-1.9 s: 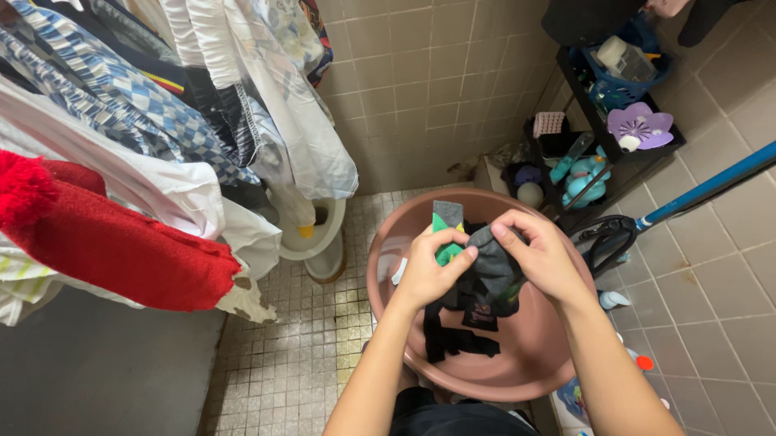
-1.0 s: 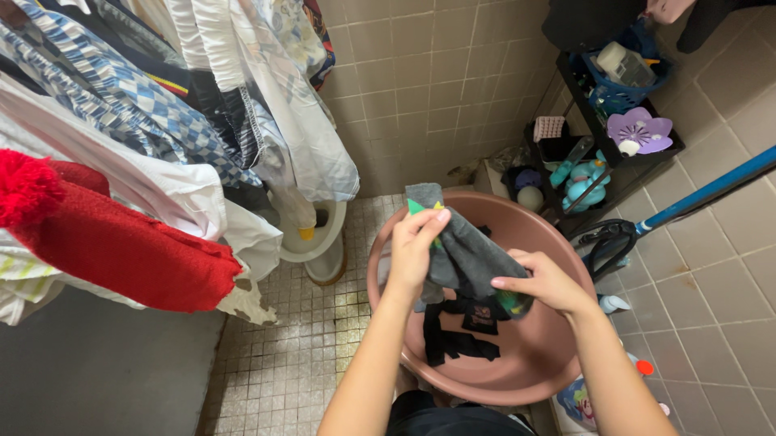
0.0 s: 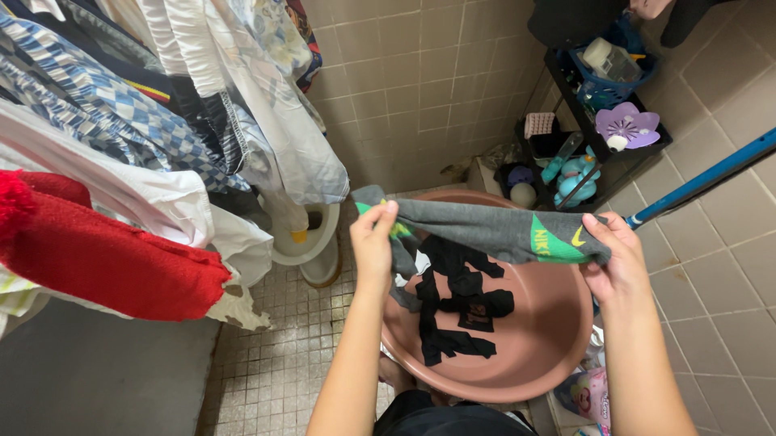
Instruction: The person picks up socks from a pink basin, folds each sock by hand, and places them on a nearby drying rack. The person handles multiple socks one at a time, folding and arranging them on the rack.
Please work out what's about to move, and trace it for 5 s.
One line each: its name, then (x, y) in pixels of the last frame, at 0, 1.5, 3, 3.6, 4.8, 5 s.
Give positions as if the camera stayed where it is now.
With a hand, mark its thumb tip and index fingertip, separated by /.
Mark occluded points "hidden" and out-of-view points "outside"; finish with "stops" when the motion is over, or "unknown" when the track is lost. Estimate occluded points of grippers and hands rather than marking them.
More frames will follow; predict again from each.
gray and green Nike sock: (491, 231) (480, 245) (473, 263) (485, 260) (496, 234) (498, 240)
gray and green Nike sock: (398, 242) (440, 239) (437, 223) (453, 226) (490, 238) (492, 244)
left hand: (393, 205)/(399, 207) (477, 275)/(463, 245) (472, 245)/(466, 236) (477, 251)/(478, 238) (486, 275)/(483, 254) (465, 249)/(472, 242)
right hand: (591, 214)/(593, 219) (524, 221)/(515, 215) (497, 256)/(500, 216) (512, 246)/(525, 242) (527, 206)/(534, 205) (535, 202)/(541, 201)

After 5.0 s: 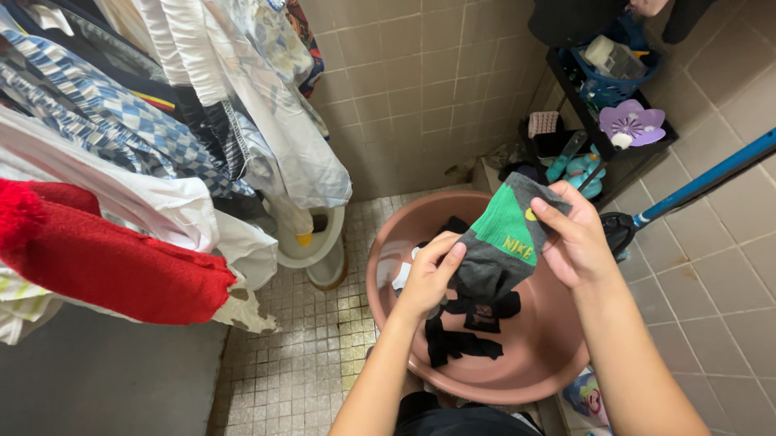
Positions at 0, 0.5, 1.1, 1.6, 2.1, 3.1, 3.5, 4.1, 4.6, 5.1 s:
gray and green Nike sock: (502, 240) (501, 236) (492, 263) (494, 268) (501, 275) (445, 280) (415, 292) (408, 301) (418, 287) (427, 308)
gray and green Nike sock: (496, 243) (495, 241) (490, 257) (492, 261) (500, 269) (445, 280) (415, 290) (409, 299) (418, 284) (427, 306)
black sock with number 23: (481, 312) (481, 312) (481, 312) (481, 312) (481, 312) (481, 312) (481, 312) (481, 312) (481, 312) (471, 298)
left hand: (469, 248)/(476, 242) (475, 263)/(481, 257) (491, 256)/(488, 238) (487, 259)/(484, 238) (510, 292)/(498, 255) (429, 252)/(439, 256) (402, 270)/(411, 276) (390, 274)/(403, 285) (400, 275)/(413, 282) (415, 273)/(417, 287)
right hand: (539, 201)/(545, 200) (548, 207)/(555, 200) (506, 251)/(504, 237) (504, 259)/(501, 247) (515, 271)/(514, 256) (488, 332)/(485, 326) (488, 358)/(477, 353) (483, 352)/(481, 349) (473, 349)/(478, 339) (469, 308)/(467, 311)

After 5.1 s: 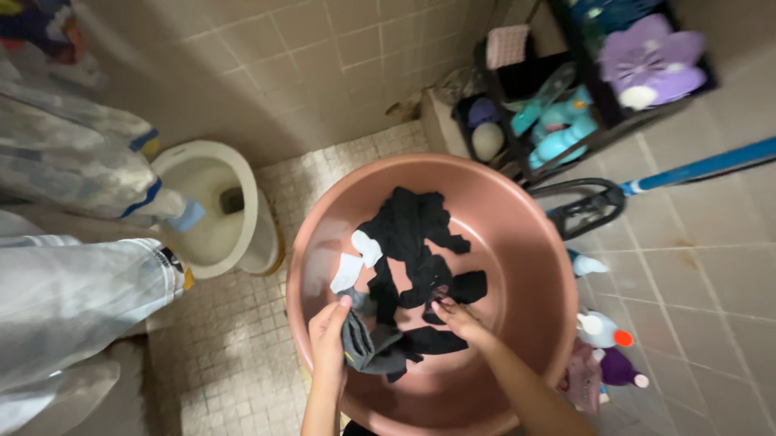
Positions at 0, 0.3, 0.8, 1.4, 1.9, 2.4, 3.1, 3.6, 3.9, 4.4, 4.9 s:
gray and green Nike sock: (369, 348) (396, 347) (416, 377) (383, 390) outside (392, 409) (397, 427) (404, 403) (403, 405) (389, 375) (374, 378)
gray and green Nike sock: (369, 345) (396, 347) (416, 377) (383, 390) outside (392, 409) (397, 427) (404, 403) (403, 405) hidden hidden
black sock with number 23: (430, 282) (421, 281) (429, 298) (422, 323) (434, 312) (426, 308) (431, 303) (427, 306) (420, 311) (438, 306) (432, 326)
left hand: (347, 300)/(352, 318) (413, 313)/(399, 307) (413, 314)/(420, 310) (389, 338)/(376, 329) (422, 365)/(412, 355) (413, 339)/(387, 345) (423, 362)/(412, 346) (411, 337)/(403, 341) (402, 328)/(405, 333) (441, 372)/(404, 358) (398, 350)/(380, 364)
right hand: (428, 300)/(427, 298) (484, 267)/(442, 282) (473, 322)/(453, 319) (445, 343)/(429, 335) (462, 313)/(446, 294) (447, 316)/(439, 307) (458, 314)/(445, 295) (444, 333)/(448, 296) (426, 334)/(437, 305) (451, 317)/(450, 297) (438, 337)/(450, 329)

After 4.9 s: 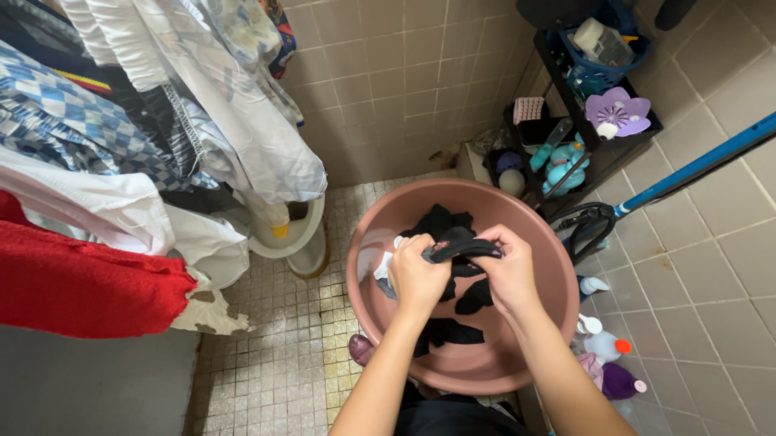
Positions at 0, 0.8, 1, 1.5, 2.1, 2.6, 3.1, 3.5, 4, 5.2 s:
gray and green Nike sock: (429, 260) (436, 299) (437, 296) (366, 282) (445, 309) (429, 305) (426, 303) (426, 300) (416, 285) (429, 285)
gray and green Nike sock: hidden (436, 299) (437, 296) (366, 282) (445, 309) (429, 305) (426, 303) (426, 300) (418, 280) (429, 285)
black sock with number 23: (463, 251) (452, 247) (457, 243) (442, 257) (452, 253) (429, 244) (492, 222) (529, 216) (513, 229) (474, 250)
left hand: (446, 243)/(434, 252) (439, 251)/(444, 248) (449, 251)/(454, 251) (421, 252)/(418, 246) (455, 277)/(462, 267) (442, 258)/(443, 246) (447, 261)/(443, 256) (444, 249)/(440, 251) (384, 228)/(396, 229) (416, 220)/(422, 229)
right hand: (468, 252)/(476, 244) (462, 251)/(471, 235) (472, 237)/(475, 225) (449, 251)/(453, 234) (447, 222)/(457, 211) (444, 248)/(454, 235) (553, 189)/(546, 180) (624, 183)/(609, 166) (630, 206)/(627, 200) (492, 217)/(480, 220)

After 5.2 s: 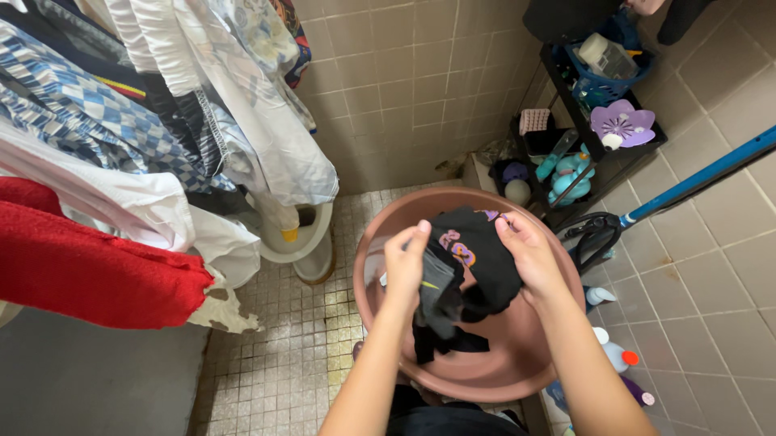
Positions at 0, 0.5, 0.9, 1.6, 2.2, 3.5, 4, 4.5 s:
gray and green Nike sock: (438, 288) (429, 279) (426, 277) (435, 292) (421, 279) (441, 292) (445, 295) (432, 275)
gray and green Nike sock: (438, 288) (432, 276) (430, 272) (435, 292) (423, 274) (441, 292) (447, 293) (434, 272)
black sock with number 23: (483, 254) (453, 237) (465, 239) (509, 244) (499, 220) (476, 236) (477, 249) (461, 239)
left hand: (426, 225)/(432, 234) (439, 223)/(449, 227) (401, 211)/(410, 210) (440, 232)/(438, 222) (384, 210)/(396, 214) (461, 249)/(459, 239) (455, 241)/(455, 239) (430, 225)/(436, 225)
right hand: (502, 222)/(489, 225) (464, 266)/(468, 233) (483, 255)/(485, 242) (549, 222)/(515, 213) (563, 235)/(540, 199) (510, 231)/(491, 213) (491, 238)/(494, 228) (502, 238)/(492, 228)

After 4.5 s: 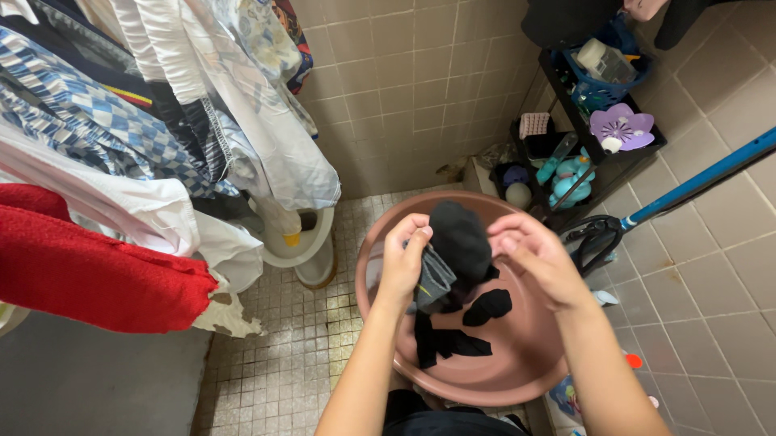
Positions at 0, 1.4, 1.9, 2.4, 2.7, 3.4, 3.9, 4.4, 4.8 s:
gray and green Nike sock: (433, 279) (428, 279) (445, 295) (423, 271) (428, 279) (414, 283) (398, 285) (397, 288) (426, 292)
gray and green Nike sock: (435, 276) (428, 279) (445, 295) (423, 271) (428, 279) (414, 283) (398, 285) (397, 288) (426, 292)
black sock with number 23: (462, 243) (482, 255) (497, 292) (453, 248) (449, 246) (449, 258) (473, 244) (436, 268) (453, 268)
left hand: (431, 229)/(437, 229) (462, 245)/(440, 249) (483, 257)/(479, 247) (439, 218)/(439, 214) (443, 227)/(446, 224) (408, 225)/(417, 221) (408, 228)/(412, 235) (398, 228)/(402, 232) (446, 249)/(434, 244)
right hand: (502, 242)/(492, 232) (506, 229)/(511, 223) (501, 255)/(502, 221) (469, 270)/(480, 251) (461, 268)/(459, 245) (477, 274)/(479, 263) (538, 233)/(547, 221) (534, 232)/(527, 219) (444, 298)/(440, 255)

